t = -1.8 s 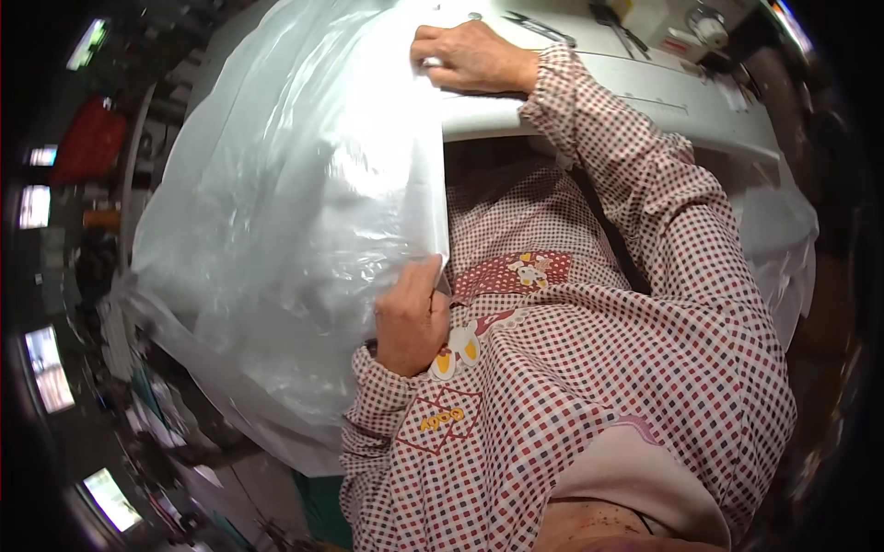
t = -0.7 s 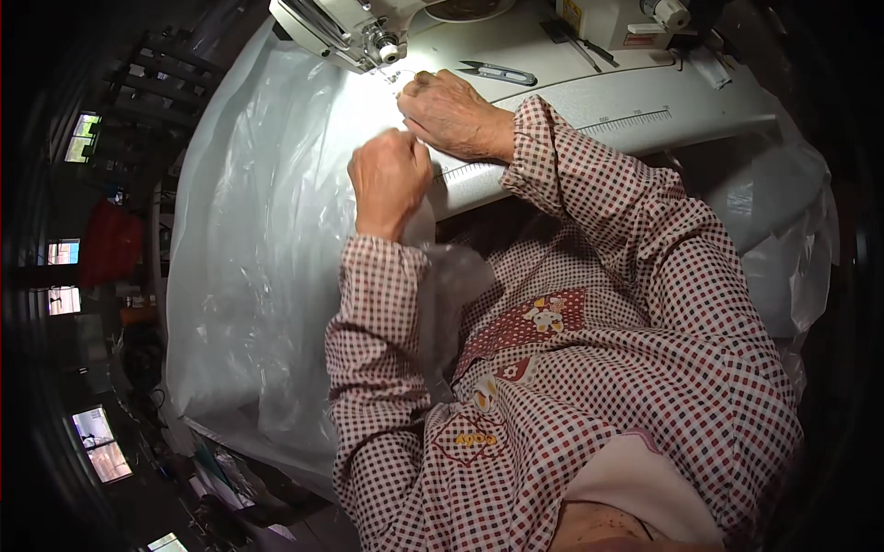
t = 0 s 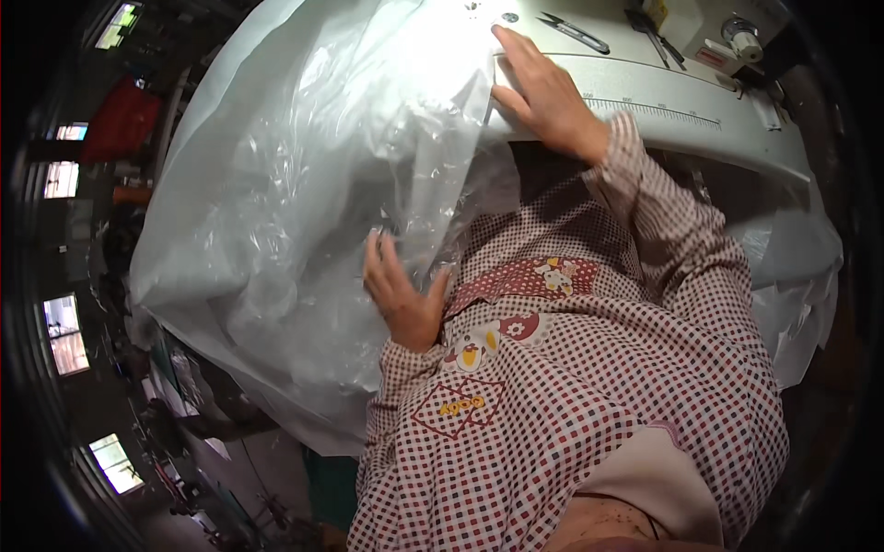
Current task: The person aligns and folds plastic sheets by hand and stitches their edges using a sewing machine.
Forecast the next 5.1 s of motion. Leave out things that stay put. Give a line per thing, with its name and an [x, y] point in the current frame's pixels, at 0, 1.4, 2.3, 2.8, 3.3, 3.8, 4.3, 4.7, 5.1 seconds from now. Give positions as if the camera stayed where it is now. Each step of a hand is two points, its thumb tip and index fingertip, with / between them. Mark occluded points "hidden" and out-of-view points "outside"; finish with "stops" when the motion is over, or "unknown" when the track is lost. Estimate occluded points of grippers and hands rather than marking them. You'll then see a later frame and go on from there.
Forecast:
layered translucent white plastic sheet: [325, 193] [335, 128] [335, 166] [339, 158] [350, 154] [341, 167] [334, 118] [327, 152] [317, 185]
left hand: [443, 265]/[387, 232] [396, 168]/[392, 140] [450, 202]/[436, 196] [437, 189]/[436, 188] [464, 222]/[465, 207] [481, 220]/[476, 221] [408, 198]/[409, 185] [446, 244]/[448, 247] [450, 257]/[454, 252]
right hand: [506, 80]/[496, 31] [497, 217]/[486, 222] [504, 223]/[490, 215] [507, 225]/[493, 220] [495, 240]/[482, 226] [481, 269]/[493, 258] [419, 189]/[413, 178] [461, 243]/[453, 239] [479, 59]/[471, 49]

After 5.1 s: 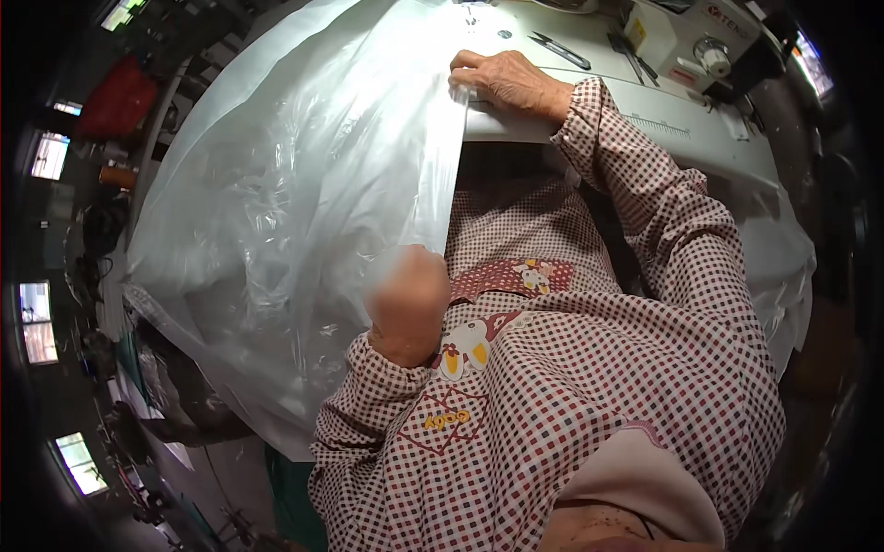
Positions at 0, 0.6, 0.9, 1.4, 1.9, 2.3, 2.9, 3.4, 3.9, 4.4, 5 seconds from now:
layered translucent white plastic sheet: [304, 200] [303, 176] [325, 153] [321, 122] [307, 117] [307, 160] [305, 123] [307, 149] [279, 160] [274, 150] [264, 134]
left hand: [429, 278]/[432, 273] [421, 285]/[424, 245] [464, 263]/[473, 249] [469, 166]/[459, 171] [450, 65]/[444, 70] [496, 250]/[501, 230] [211, 186]/[207, 181] [537, 240]/[554, 222] [390, 76]/[390, 61] [389, 73]/[391, 59] [404, 69]/[398, 73]
right hand: [468, 87]/[460, 78] [466, 70]/[464, 63] [469, 70]/[476, 62] [464, 70]/[476, 59] [457, 58]/[468, 49] [477, 81]/[476, 58] [433, 163]/[429, 180] [427, 166]/[430, 186] [465, 177]/[485, 183] [443, 75]/[448, 67] [444, 60]/[440, 53]

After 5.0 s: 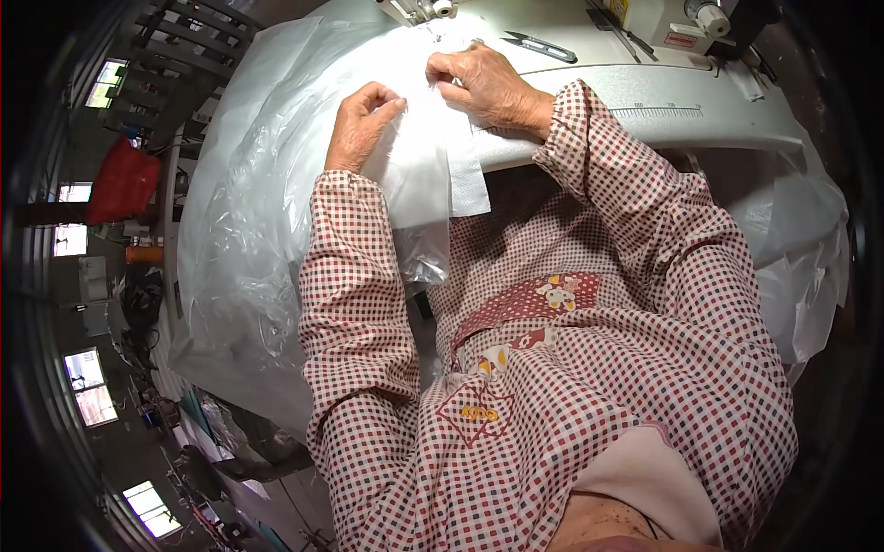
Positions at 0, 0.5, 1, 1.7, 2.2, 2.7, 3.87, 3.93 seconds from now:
layered translucent white plastic sheet: [283, 193] [277, 194] [274, 209] [263, 216] [268, 210] [274, 197] [273, 211] [275, 217]
left hand: [403, 103]/[398, 107] [396, 97]/[392, 90] [426, 107]/[414, 75] [409, 88]/[400, 91] [409, 87]/[399, 93] [407, 86]/[402, 89] [424, 89]/[413, 82] [419, 98]/[402, 77]
right hand: [440, 88]/[435, 80] [447, 82]/[435, 76] [450, 96]/[395, 68] [436, 127]/[447, 103] [477, 221]/[482, 201] [476, 157]/[476, 155] [424, 83]/[425, 70] [423, 80]/[430, 76]

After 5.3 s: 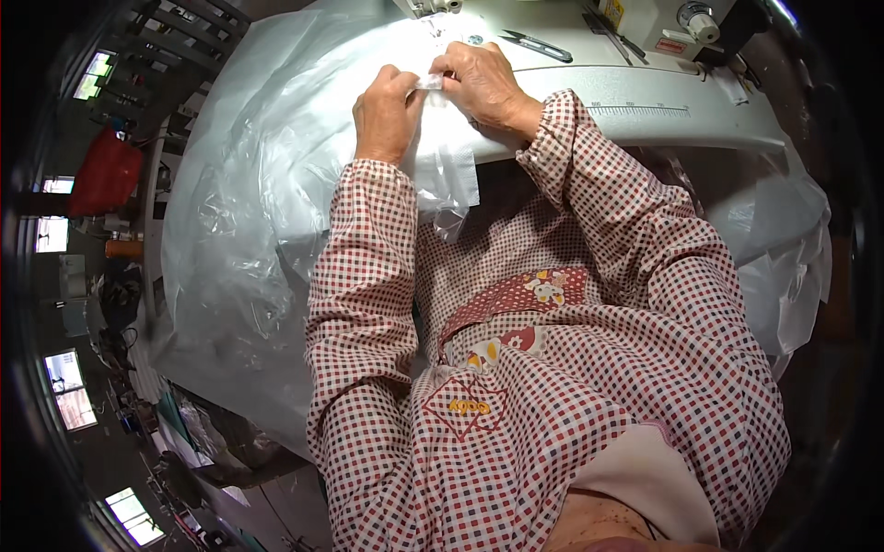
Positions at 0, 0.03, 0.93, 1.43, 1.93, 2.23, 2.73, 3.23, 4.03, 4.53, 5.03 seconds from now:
layered translucent white plastic sheet: [283, 193] [283, 192] [285, 211] [288, 208] [293, 199] [285, 200] [291, 181] [296, 183] [290, 191] [293, 179] [300, 171]
left hand: [420, 90]/[415, 81] [421, 91]/[416, 81] [425, 111]/[429, 105] [427, 112]/[429, 105] [434, 108]/[435, 103] [431, 106]/[432, 101] [442, 117]/[448, 109] [449, 125]/[454, 114] [459, 121]/[460, 111] [465, 130]/[461, 119] [473, 133]/[465, 123]
right hand: [435, 80]/[434, 75] [436, 81]/[435, 76] [460, 155]/[442, 136] [460, 153]/[453, 140] [468, 151]/[467, 139] [481, 158]/[480, 145] [468, 176]/[472, 192] [468, 186]/[482, 182] [477, 186]/[480, 178] [468, 95]/[481, 88] [471, 92]/[469, 78]

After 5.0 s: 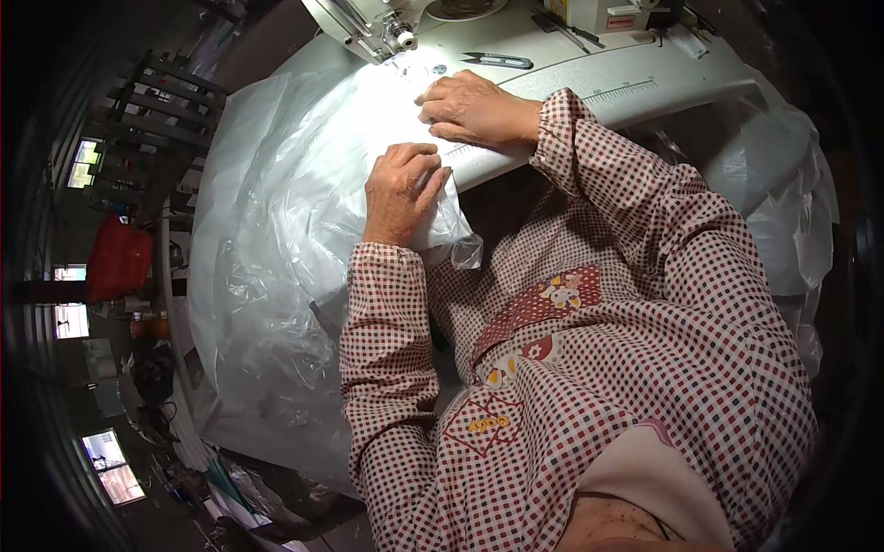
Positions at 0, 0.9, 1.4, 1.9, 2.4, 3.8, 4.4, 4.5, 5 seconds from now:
layered translucent white plastic sheet: [297, 241] [281, 238] [287, 246] [286, 251] [287, 265] [300, 277] [284, 235] [286, 234] [283, 241]
left hand: [446, 171]/[437, 164] [415, 127]/[410, 114] [420, 162]/[428, 141] [427, 163]/[436, 142] [444, 158]/[430, 136] [444, 154]/[429, 129] [439, 162]/[429, 145] [438, 163]/[428, 147] [413, 138]/[408, 130]
right hand: [437, 131]/[433, 118] [427, 116]/[418, 109] [438, 117]/[445, 113] [441, 135]/[449, 122] [444, 122]/[443, 120] [451, 127]/[449, 124] [445, 127]/[436, 126] [445, 129]/[435, 128] [434, 125]/[429, 117]

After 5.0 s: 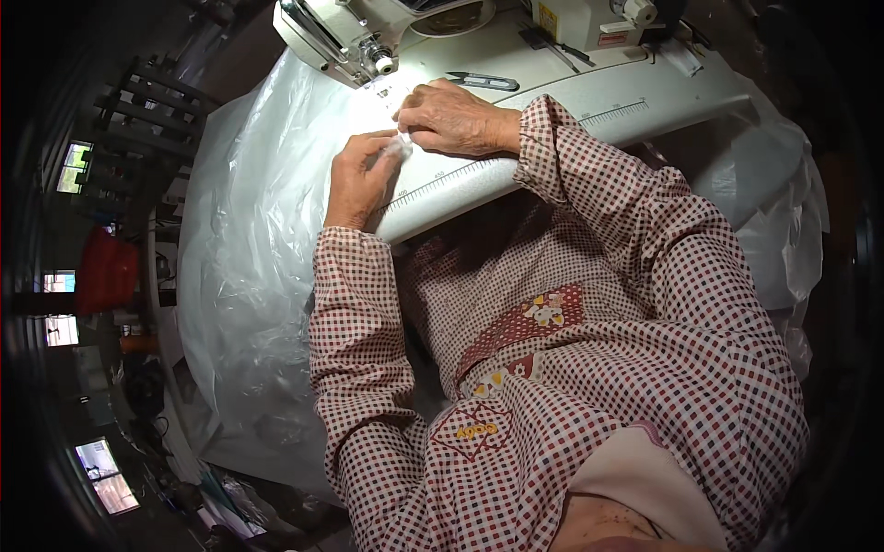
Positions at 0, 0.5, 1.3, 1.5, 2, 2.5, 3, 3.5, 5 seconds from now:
layered translucent white plastic sheet: [269, 248] [259, 252] [255, 251] [254, 248] [252, 254] [257, 249] [254, 250] [252, 254] [244, 247]
left hand: [397, 149]/[393, 141] [393, 139]/[381, 141] [390, 148]/[387, 140] [387, 140]/[382, 136] [392, 143]/[381, 133] [383, 133]/[379, 136] [381, 123]/[371, 124] [384, 130]/[384, 129] [374, 116]/[375, 113]
right hand: [418, 136]/[413, 129] [407, 130]/[395, 120] [406, 134]/[413, 126] [408, 144]/[416, 129] [400, 139]/[408, 128] [396, 116]/[403, 115] [394, 113]/[403, 101] [400, 115]/[405, 110] [412, 106]/[412, 105]

